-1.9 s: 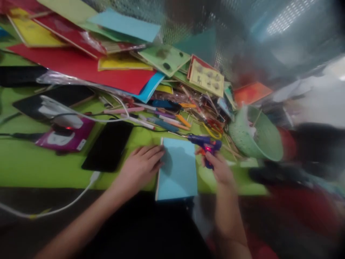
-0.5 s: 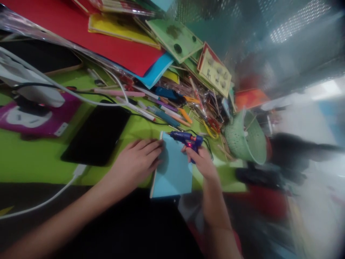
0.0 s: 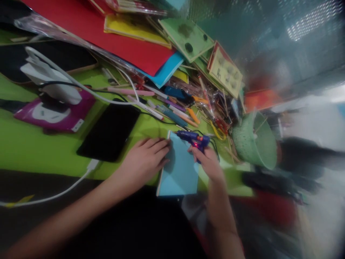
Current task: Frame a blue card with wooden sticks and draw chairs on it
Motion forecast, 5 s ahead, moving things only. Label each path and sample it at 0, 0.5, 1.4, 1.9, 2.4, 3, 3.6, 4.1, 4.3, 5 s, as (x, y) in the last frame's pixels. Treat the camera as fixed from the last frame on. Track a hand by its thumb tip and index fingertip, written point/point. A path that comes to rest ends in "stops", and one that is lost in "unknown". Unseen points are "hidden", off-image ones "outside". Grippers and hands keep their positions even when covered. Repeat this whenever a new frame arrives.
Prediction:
blue hot glue gun: (196, 140) (196, 141) (196, 140) (197, 141) (200, 141) (197, 141) (205, 143) (202, 142) (201, 142) (206, 143)
right hand: (190, 146)/(190, 152) (190, 147)/(191, 152) (189, 146)/(191, 152) (190, 147)/(192, 154) (194, 149)/(196, 156) (192, 148)/(194, 155) (199, 149)/(196, 150) (195, 149)/(196, 155) (195, 148)/(196, 154) (199, 150)/(202, 158)

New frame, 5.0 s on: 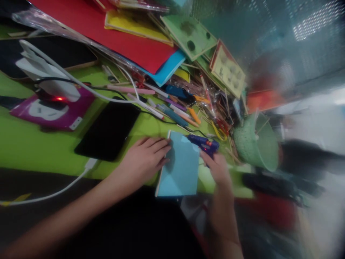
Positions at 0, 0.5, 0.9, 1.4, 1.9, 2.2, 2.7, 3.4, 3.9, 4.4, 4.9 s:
blue hot glue gun: (206, 144) (207, 144) (208, 145) (208, 145) (209, 146) (212, 147) (209, 147) (214, 149) (211, 148) (217, 150) (218, 150)
right hand: (200, 151)/(202, 158) (201, 151)/(200, 155) (202, 152)/(205, 160) (203, 152)/(205, 160) (203, 152)/(206, 161) (205, 153)/(207, 162) (203, 153)/(205, 161) (208, 154)/(210, 163) (206, 154)/(208, 162) (209, 156)/(210, 163) (210, 156)/(212, 165)

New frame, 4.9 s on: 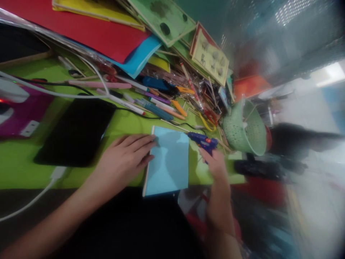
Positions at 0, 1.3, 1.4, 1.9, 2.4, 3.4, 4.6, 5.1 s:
blue hot glue gun: (206, 142) (206, 143) (207, 143) (207, 143) (206, 143) (208, 144) (236, 157) (227, 161)
right hand: (198, 148)/(202, 157) (200, 148)/(203, 156) (200, 148)/(203, 157) (201, 149)/(204, 158) (199, 148)/(202, 156) (201, 149)/(204, 157) (235, 158)/(225, 158) (232, 162)/(228, 167)

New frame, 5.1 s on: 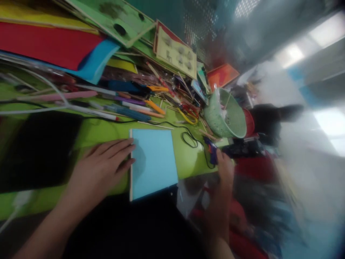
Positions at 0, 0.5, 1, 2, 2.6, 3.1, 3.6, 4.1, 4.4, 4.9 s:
short wooden stick: (160, 125) (158, 125) (158, 123) (153, 129) (153, 129) (155, 130) (153, 130) stops
left hand: (131, 158)/(134, 147) (132, 157)/(136, 145) (133, 156)/(137, 145) (133, 157)/(137, 146) (132, 156)/(135, 146) (133, 156)/(137, 141) (137, 149)/(138, 133) (136, 147)/(137, 131) (136, 147)/(137, 131) (132, 143)/(134, 129)
right hand: (217, 149)/(215, 155) (169, 127)/(166, 128) (166, 124)/(167, 127) (161, 127)/(161, 131) (162, 127)/(163, 130) (175, 137)/(170, 134) (170, 141)/(165, 133) stops

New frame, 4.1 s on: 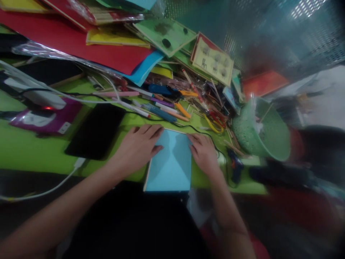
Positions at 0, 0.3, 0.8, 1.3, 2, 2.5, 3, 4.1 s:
short wooden stick: (175, 132) (175, 131) (174, 131) (169, 130) (165, 128) (164, 128) (163, 128) (172, 130)
left hand: (160, 144)/(163, 130) (160, 143)/(163, 129) (157, 140)/(161, 127) (151, 143)/(155, 132) (152, 149)/(156, 138) (153, 150)/(155, 138) (153, 150)/(156, 138) (154, 145)/(157, 130)
right hand: (190, 145)/(186, 134) (191, 143)/(186, 134) (190, 143)/(186, 134) (174, 140)/(168, 129) (165, 140)/(161, 129) (163, 139)/(160, 128) (163, 139)/(160, 128) (185, 135)/(182, 126)

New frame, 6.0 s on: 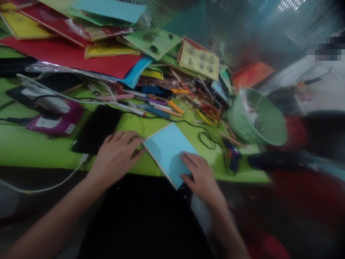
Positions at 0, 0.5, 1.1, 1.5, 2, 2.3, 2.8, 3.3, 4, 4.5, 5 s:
light blue card: (171, 153) (171, 145) (165, 148) stops
short wooden stick: (159, 131) (151, 131) (146, 131) stops
pair of wooden chopsticks: hidden hidden hidden hidden (186, 86) (187, 86) (172, 138) (173, 135) (170, 141) (202, 117) (199, 104)
clear and red chopstick wrapper: hidden hidden hidden hidden (188, 88) (189, 88) (168, 140) (166, 139) (154, 150) hidden hidden
left hand: (143, 147)/(144, 142) (143, 150)/(146, 148) (148, 145)/(153, 136) (150, 145)/(155, 134) (148, 145)/(153, 134) (146, 144)/(151, 132) (154, 144)/(156, 146) (152, 147)/(156, 154) (148, 153)/(149, 161) unknown
right hand: (181, 173)/(178, 157) (181, 155)/(178, 145) (182, 153)/(177, 143) (191, 127)/(185, 120) (194, 98)/(193, 97) (197, 94)/(196, 95) (185, 133)/(185, 129) (182, 126)/(178, 131) (176, 134)/(168, 136) (228, 112)/(225, 115) (217, 98)/(219, 97)

